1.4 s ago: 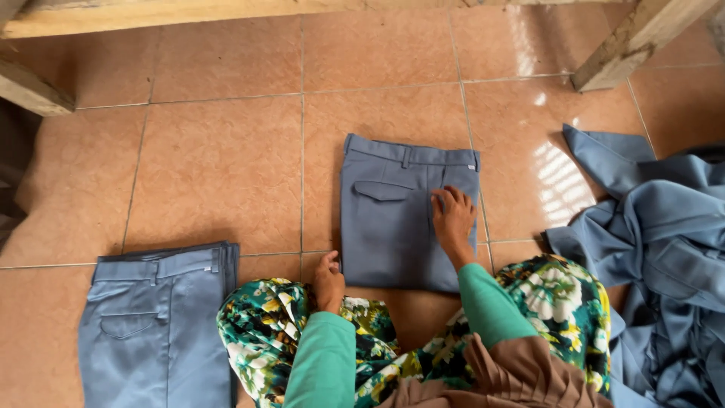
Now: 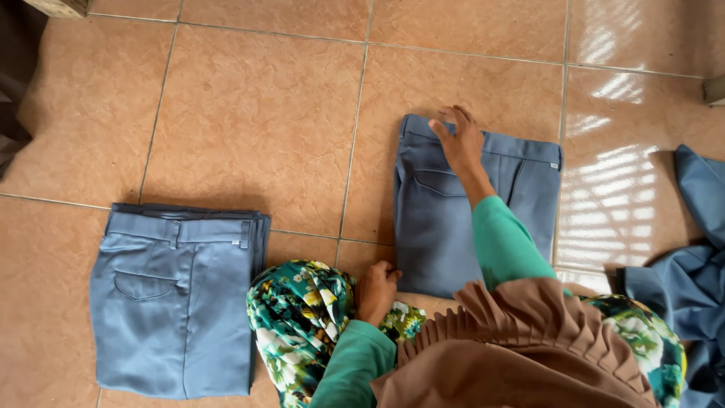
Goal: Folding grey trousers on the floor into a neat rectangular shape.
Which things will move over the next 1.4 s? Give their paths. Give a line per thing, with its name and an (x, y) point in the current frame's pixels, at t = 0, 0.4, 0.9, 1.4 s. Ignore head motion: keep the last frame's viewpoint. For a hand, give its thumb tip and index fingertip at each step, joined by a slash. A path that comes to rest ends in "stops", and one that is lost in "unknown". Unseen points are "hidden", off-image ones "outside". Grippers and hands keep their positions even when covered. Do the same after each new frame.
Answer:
folded grey trousers: (476, 210) (472, 219) (470, 226) (459, 223)
left hand: (401, 273)/(393, 272) (396, 274)/(389, 269) (436, 251)/(421, 225) (469, 316)/(465, 319)
right hand: (430, 118)/(441, 111) (510, 251)/(533, 233) (494, 253)/(516, 233) (516, 282)/(548, 262)

